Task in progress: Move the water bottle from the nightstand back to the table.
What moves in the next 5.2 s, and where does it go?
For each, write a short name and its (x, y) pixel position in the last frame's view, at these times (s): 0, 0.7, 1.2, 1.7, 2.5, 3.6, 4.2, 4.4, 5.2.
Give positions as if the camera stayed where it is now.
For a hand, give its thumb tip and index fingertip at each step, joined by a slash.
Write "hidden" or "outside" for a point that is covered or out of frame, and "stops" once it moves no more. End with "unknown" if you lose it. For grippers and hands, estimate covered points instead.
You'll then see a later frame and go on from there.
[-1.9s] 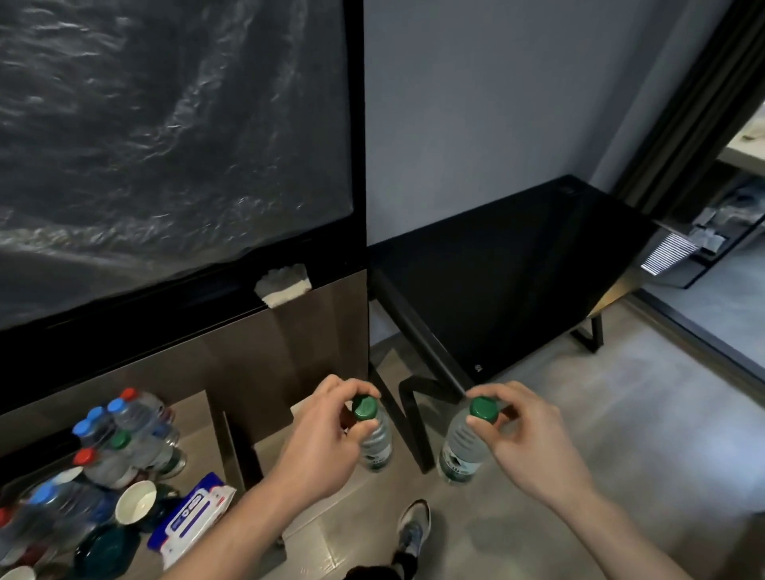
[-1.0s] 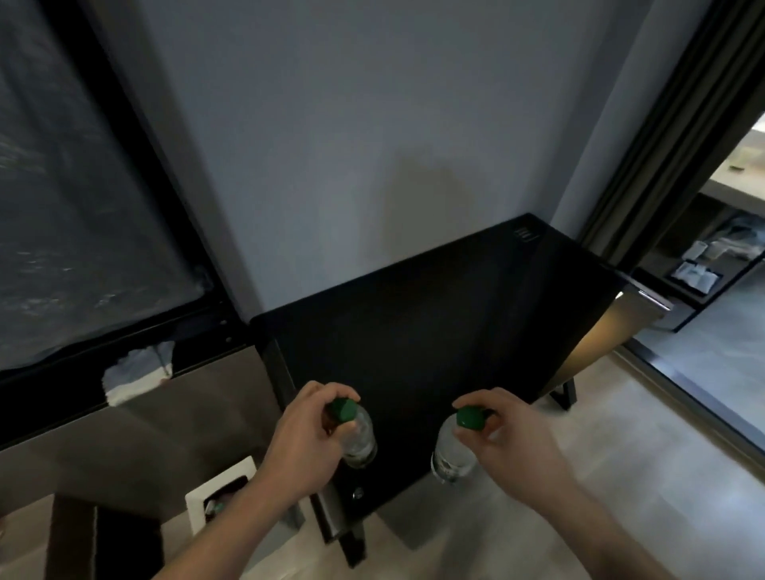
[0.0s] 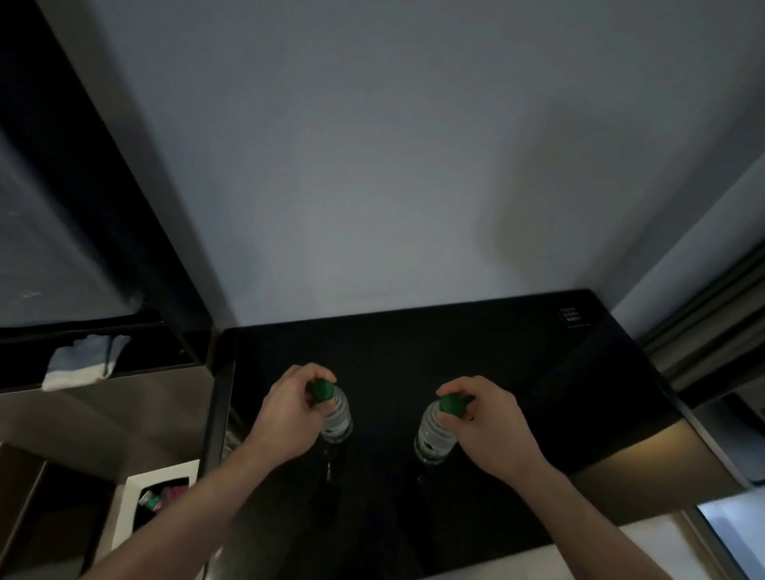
green-capped water bottle with green and white label: (333, 414) (366, 324) (377, 308) (380, 303) (371, 304) stops
green-capped water bottle with green and white label: (439, 431) (434, 329) (406, 300) (398, 298) stops
left hand: (331, 403)/(336, 380) (367, 304)/(370, 291) (378, 284)/(380, 274) (379, 279)/(378, 262) (316, 439)/(319, 396) outside outside outside outside
right hand: (441, 415)/(439, 393) (439, 308)/(434, 297) (412, 279)/(409, 272) (407, 272)/(395, 262) (408, 376)/(387, 348) outside outside outside outside

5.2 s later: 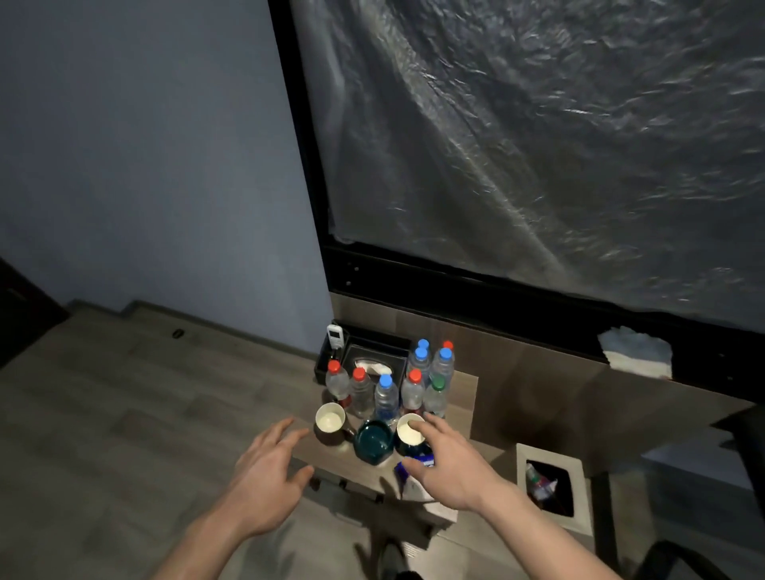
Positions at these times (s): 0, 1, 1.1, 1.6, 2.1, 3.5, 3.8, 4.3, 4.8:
red-capped water bottle with blue and red label: (338, 383) (341, 381) (341, 383) (326, 373) (286, 344) outside outside outside outside
red-capped clear bottle without label: (361, 392) (357, 387) (357, 391) (356, 388) (339, 364) outside outside outside outside
left hand: (311, 465)/(307, 422) (321, 378)/(341, 364) (323, 376)/(339, 370) (317, 365)/(324, 356) (277, 342)/(282, 326) outside outside outside outside
right hand: (404, 455)/(410, 413) (340, 381)/(354, 367) (342, 384)/(356, 368) (354, 382)/(351, 369) (330, 343)/(337, 335) outside outside outside outside

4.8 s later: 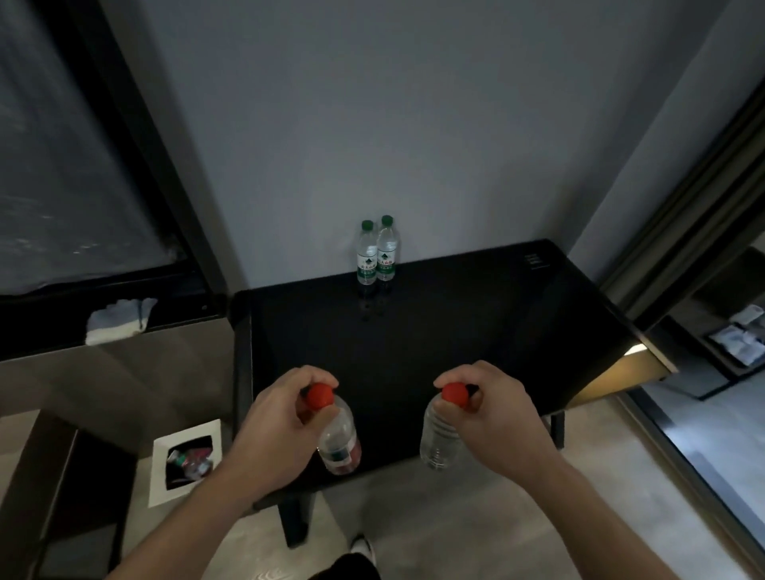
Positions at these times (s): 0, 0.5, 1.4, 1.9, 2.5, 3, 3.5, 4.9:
red-capped water bottle with blue and red label: (335, 432) (383, 347) (431, 257) (416, 243) (413, 243) (409, 243) (409, 243) hidden
red-capped clear bottle without label: (443, 428) (472, 348) (482, 259) (452, 242) (429, 240) (428, 241) (428, 241) hidden
left hand: (334, 407)/(338, 386) (390, 327)/(396, 309) (437, 237)/(436, 227) (418, 221)/(420, 216) (413, 220)/(411, 211) (430, 253)/(425, 236) (402, 324)/(383, 299) outside
right hand: (437, 405)/(438, 387) (477, 321)/(476, 308) (487, 239)/(483, 231) (457, 220)/(451, 216) (434, 218)/(427, 216) (457, 228)/(445, 210) (449, 284)/(427, 268) outside

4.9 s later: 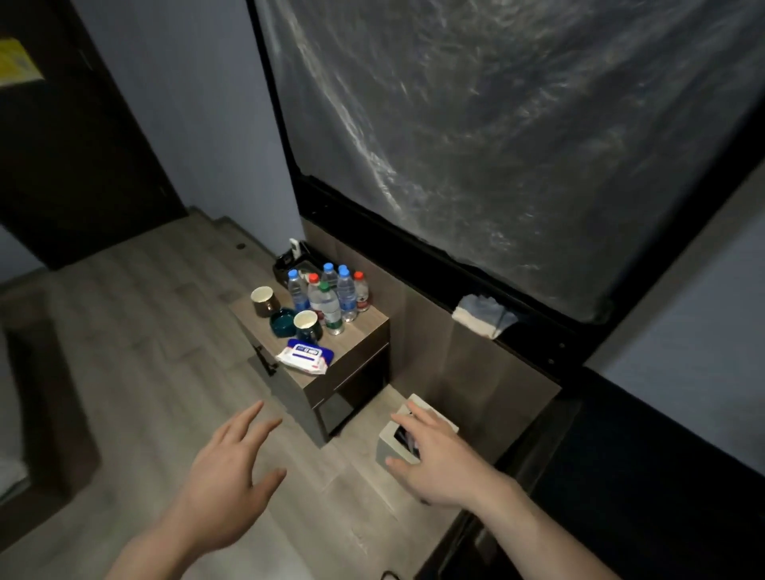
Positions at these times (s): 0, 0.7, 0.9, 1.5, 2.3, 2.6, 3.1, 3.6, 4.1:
blue-capped water bottle with blue label: (299, 293) (299, 293) (299, 293) (299, 293) (300, 288) (282, 267) (244, 236) (236, 226) (244, 248)
red-capped water bottle with red label: (317, 295) (317, 295) (317, 295) (317, 295) (317, 295) (317, 295) (314, 292) (290, 265) (261, 278)
left hand: (287, 466)/(279, 412) (201, 339)/(212, 310) (215, 319)/(228, 296) (248, 275)/(258, 262) (286, 274)/(297, 273) (267, 254)/(277, 249) (234, 226)/(240, 215) (224, 212)/(229, 207) (233, 234)/(235, 226)
right hand: (384, 453)/(392, 405) (280, 341)/(303, 320) (288, 334)/(313, 316) (301, 279)/(320, 271) (304, 274)/(321, 271) (302, 270)/(314, 261) (310, 275)/(312, 274) (279, 251)/(281, 244) (248, 258)/(252, 249)

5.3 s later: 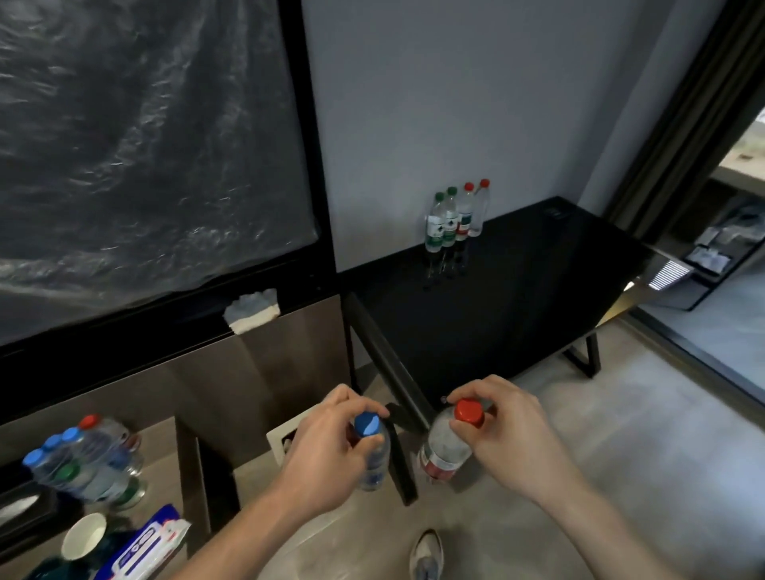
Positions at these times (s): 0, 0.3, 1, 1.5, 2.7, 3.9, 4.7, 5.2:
blue-capped water bottle with blue label: (373, 452) (450, 360) (545, 297) (563, 272) (530, 200) (497, 200) stops
red-capped water bottle with red label: (448, 442) (513, 367) (598, 301) (603, 263) (571, 201) (506, 200) stops
left hand: (383, 429)/(388, 408) (460, 343)/(465, 326) (553, 283)/(560, 266) (569, 256)/(575, 242) (537, 184)/(536, 179) (506, 182)/(495, 174) (563, 228)/(539, 220) (573, 304)/(539, 287)
right hand: (451, 426)/(449, 401) (521, 346)/(516, 327) (616, 276)/(611, 263) (620, 234)/(614, 225) (582, 179)/(579, 174) (517, 176)/(506, 174) (580, 198)/(558, 192) (580, 249)/(546, 240)

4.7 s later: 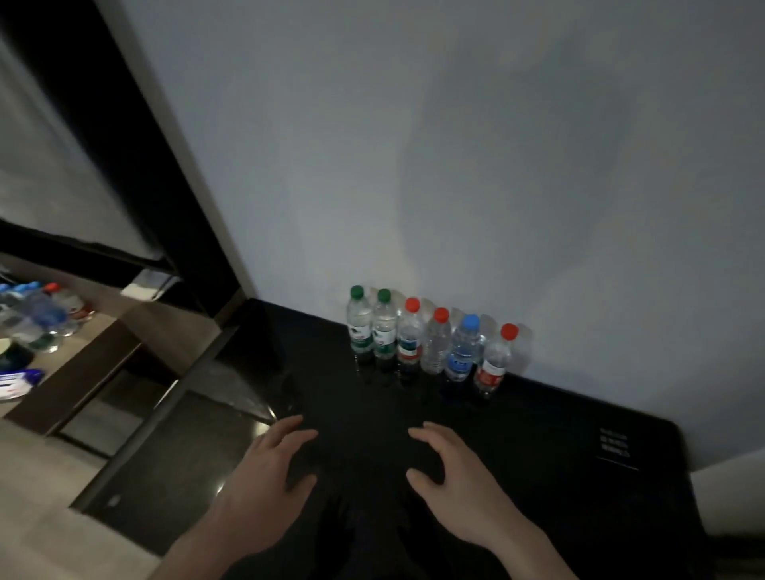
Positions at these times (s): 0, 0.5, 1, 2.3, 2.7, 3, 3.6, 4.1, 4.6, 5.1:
blue-capped clear water bottle: hidden (7, 300) (7, 300) (7, 300) (7, 300) (7, 300) (5, 300) (16, 316) outside outside
green-capped water bottle with pale label: hidden (21, 330) (21, 330) (21, 330) (21, 330) (21, 330) (21, 330) (18, 331) (6, 327) outside
left hand: (312, 481)/(317, 432) outside/(37, 517) outside outside outside outside outside outside outside outside
right hand: (407, 466)/(405, 419) (154, 541)/(179, 470) outside/(4, 496) outside outside outside outside outside outside outside

